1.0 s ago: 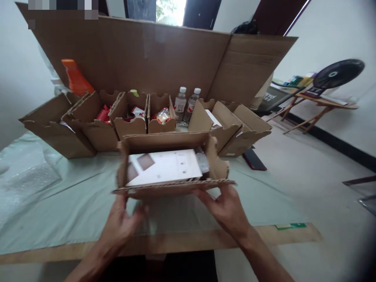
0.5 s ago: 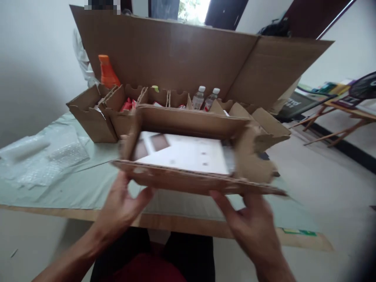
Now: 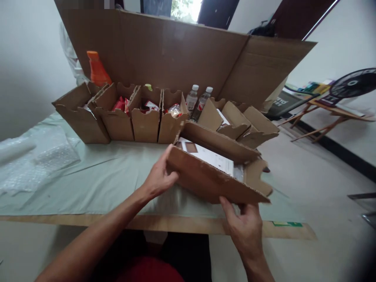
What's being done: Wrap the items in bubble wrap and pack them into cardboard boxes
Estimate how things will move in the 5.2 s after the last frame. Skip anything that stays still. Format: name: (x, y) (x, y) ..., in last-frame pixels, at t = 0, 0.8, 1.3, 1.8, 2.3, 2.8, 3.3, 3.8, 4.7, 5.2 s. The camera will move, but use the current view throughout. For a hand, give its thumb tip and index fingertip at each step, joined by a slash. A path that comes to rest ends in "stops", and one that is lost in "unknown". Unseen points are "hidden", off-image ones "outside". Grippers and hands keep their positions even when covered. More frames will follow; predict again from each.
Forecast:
cardboard box with white carton: (216, 166) (215, 153) (203, 131) (203, 127) (201, 112) stops
cardboard box with cracker packet: (173, 117) (173, 117) (173, 117) (173, 117) (173, 115) (188, 152) (208, 175) (173, 141) (174, 138) (171, 139)
left hand: (176, 172)/(175, 151) (193, 190)/(192, 163) (190, 185)/(188, 162) (189, 189)/(192, 173) (189, 188)/(192, 177) (147, 177)/(151, 171) (173, 182)/(172, 160) (150, 160)/(144, 148) (150, 159)/(146, 143) (135, 181)/(139, 171)
right hand: (220, 196)/(229, 191) (210, 181)/(221, 176) (203, 153)/(210, 148) (193, 153)/(194, 143) (174, 125)/(172, 121) (211, 179)/(206, 181) (221, 213)/(229, 201) (193, 168)/(194, 160) (186, 161)/(188, 161) (188, 170)/(192, 166)

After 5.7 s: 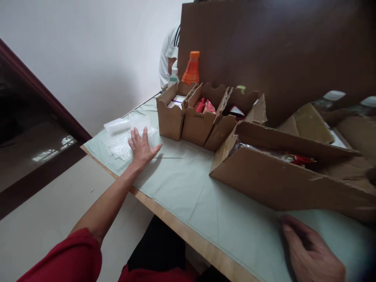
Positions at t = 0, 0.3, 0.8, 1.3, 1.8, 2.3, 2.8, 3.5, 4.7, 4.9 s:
short bubble wrap piece: hidden (140, 135) (175, 199) (232, 263) (240, 246) (233, 238) (229, 237) (238, 258) (235, 234) (238, 239)
left hand: (158, 146)/(146, 131) (146, 139)/(140, 123) (161, 200)/(165, 169) (202, 275)/(210, 240) (207, 201)/(218, 190) (216, 226)/(222, 208) (200, 206)/(200, 196) (231, 232)/(246, 222) (216, 259)/(230, 261) (220, 245)/(227, 245)
right hand: (284, 225)/(284, 219) (285, 226)/(283, 220) (274, 243)/(270, 229) (269, 245)/(270, 221) outside (241, 258)/(251, 234) (274, 255)/(269, 241) outside/(229, 275) (243, 273)/(229, 255) (248, 266)/(240, 252)

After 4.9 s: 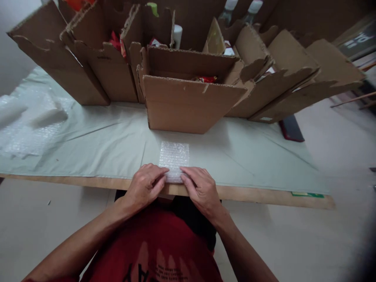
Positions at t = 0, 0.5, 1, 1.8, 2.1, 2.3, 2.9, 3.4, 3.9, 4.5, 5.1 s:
cardboard box with cracker packet: (189, 92) (189, 92) (189, 92) (189, 92) (190, 94) (193, 93) (191, 88) (166, 127) (205, 78) (217, 130) (214, 110)
short bubble wrap piece: (175, 164) (175, 167) (175, 158) (236, 139) (223, 112) (216, 99) (221, 97) (221, 97) hidden hidden hidden
left hand: (164, 175)/(170, 172) (167, 178)/(172, 173) (161, 166)/(157, 153) (167, 103)/(176, 72) (163, 114)/(174, 110) (164, 112)/(175, 106) (157, 110)/(145, 79) (142, 148)/(128, 138) (138, 120)/(102, 74) (175, 134)/(170, 106) (189, 147)/(185, 119)
right hand: (183, 176)/(178, 171) (184, 178)/(179, 175) (182, 168)/(179, 164) (245, 149)/(244, 139) unknown

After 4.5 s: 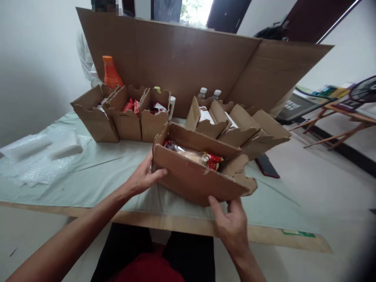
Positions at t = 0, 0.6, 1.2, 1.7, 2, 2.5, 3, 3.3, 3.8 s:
cardboard box with cracker packet: (199, 166) (198, 150) (184, 133) (184, 123) (183, 119) (181, 108) stops
cardboard box with dark red pouch: (156, 114) (156, 114) (156, 114) (156, 114) (156, 114) (156, 114) (148, 124) (186, 165) (187, 145)
left hand: (168, 168)/(166, 148) (180, 179)/(177, 157) (165, 159)/(164, 152) (173, 168)/(167, 150) (173, 168)/(169, 152) (167, 159)/(165, 153) (133, 156)/(127, 148) (135, 176)/(124, 159) (161, 164)/(158, 150)
right hand: (211, 195)/(217, 185) (199, 177)/(204, 169) (189, 161)/(189, 164) (177, 155)/(178, 143) (175, 152)/(176, 141) (165, 129)/(164, 118) (164, 140)/(161, 143) (229, 172)/(231, 163) (200, 166)/(203, 164)

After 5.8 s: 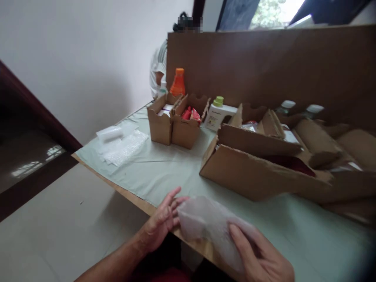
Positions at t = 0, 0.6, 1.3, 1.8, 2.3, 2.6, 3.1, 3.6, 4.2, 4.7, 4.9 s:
long bubble wrap strip: (214, 227) (229, 239) (210, 215) (203, 212) (203, 203) (196, 191) (168, 160) (124, 145) stops
curled bubble wrap strip: (109, 134) (109, 134) (109, 134) (109, 134) (115, 134) (140, 187) (135, 195) (110, 166) (205, 195) (211, 212) (213, 213)
left hand: (170, 207)/(181, 188) (185, 208)/(181, 186) (173, 194)/(175, 186) (133, 147)/(131, 138) (111, 127)/(111, 128) (135, 177)/(137, 176) (129, 182)/(130, 182) (99, 159)/(102, 157) (183, 201)/(176, 193) (195, 195)/(194, 177) (195, 197)/(195, 188)
right hand: (228, 225)/(223, 223) (266, 245)/(257, 237) (245, 217)/(246, 213) (233, 215)/(241, 205) (225, 213)/(219, 202) (217, 196)/(209, 189) (183, 151)/(171, 147) (160, 157)/(157, 153) (236, 204)/(229, 203) (260, 262)/(233, 247) (260, 258)/(238, 246)

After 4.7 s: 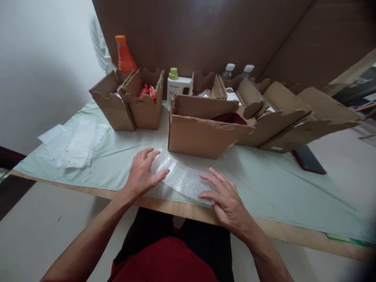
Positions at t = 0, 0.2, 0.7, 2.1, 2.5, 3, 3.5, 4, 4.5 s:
curled bubble wrap strip: (183, 179) (187, 179) (193, 169) (190, 170) (161, 188) (142, 183) (142, 169) (142, 167) (142, 170)
left hand: (164, 168)/(160, 153) (167, 171)/(166, 163) (148, 161)/(147, 157) (143, 167)/(142, 168) (134, 137)/(136, 137) (110, 194)/(129, 187) (131, 185)/(133, 172) (131, 192)/(131, 176) (132, 188)/(135, 181)
right hand: (218, 200)/(199, 198) (219, 198)/(203, 196) (243, 187)/(226, 184) (226, 175)/(225, 176) (180, 225)/(171, 208) (150, 236)/(143, 222) (159, 208)/(159, 185) (151, 196)/(142, 191) (153, 191)/(148, 184)

